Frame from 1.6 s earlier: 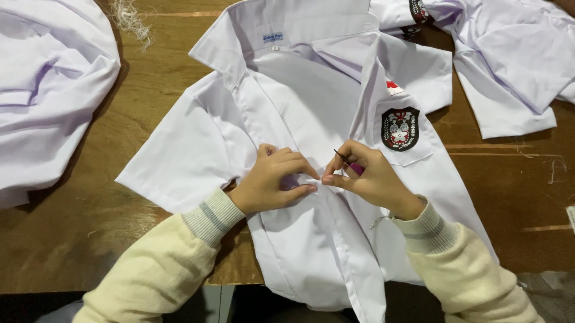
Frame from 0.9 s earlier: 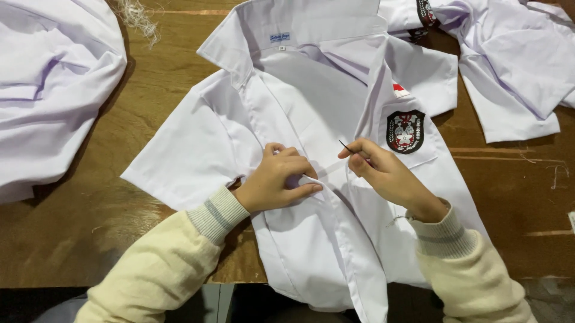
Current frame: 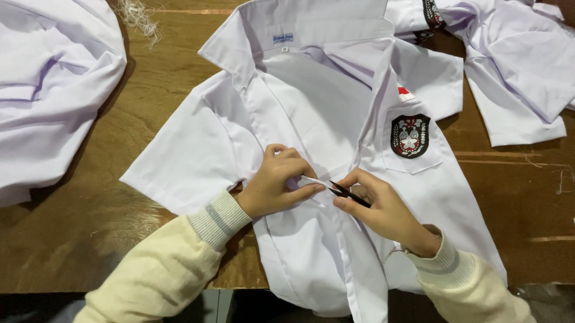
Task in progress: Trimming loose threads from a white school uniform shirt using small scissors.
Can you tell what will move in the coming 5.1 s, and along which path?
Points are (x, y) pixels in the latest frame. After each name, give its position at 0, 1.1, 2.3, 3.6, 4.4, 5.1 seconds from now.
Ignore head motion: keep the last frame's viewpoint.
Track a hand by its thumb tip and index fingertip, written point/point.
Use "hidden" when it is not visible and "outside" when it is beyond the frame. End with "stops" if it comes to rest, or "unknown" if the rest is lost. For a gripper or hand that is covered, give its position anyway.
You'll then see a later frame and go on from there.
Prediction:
black and purple thread snips: (349, 195) (349, 190) (345, 195) (347, 189) (482, 143) (356, 187)
left hand: (322, 186)/(315, 181) (323, 187)/(318, 182) (322, 187)/(319, 183) (322, 188)/(318, 184) (261, 175)/(256, 191) (252, 132)/(251, 114)
right hand: (336, 200)/(336, 186) (333, 193)/(331, 181) (332, 200)/(329, 191) (335, 193)/(332, 185) (456, 128)/(470, 128) (349, 191)/(350, 161)

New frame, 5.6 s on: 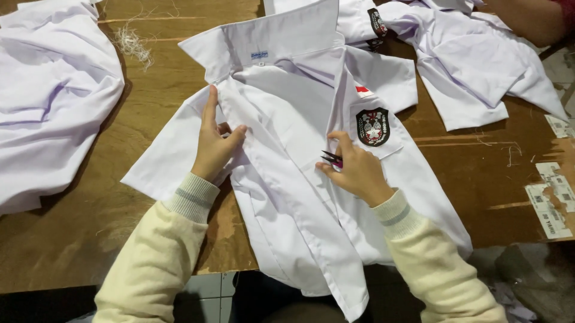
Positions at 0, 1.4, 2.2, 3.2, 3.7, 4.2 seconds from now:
white uniform shirt: (301, 148) (304, 154) (309, 166) (306, 159) (299, 154) (303, 157)
black and purple thread snips: (335, 161) (429, 126) (433, 128) (397, 134) (440, 137) (448, 159)
left hand: (241, 127)/(212, 87) (209, 126)/(185, 90) (227, 245)/(233, 254) (300, 145)/(301, 129) (184, 114)/(183, 103) (206, 124)/(201, 106)
right hand: (322, 168)/(330, 140) (411, 118)/(412, 112) (416, 116)/(414, 112) (372, 137)/(368, 128) (433, 143)/(437, 123) (307, 142)/(313, 122)

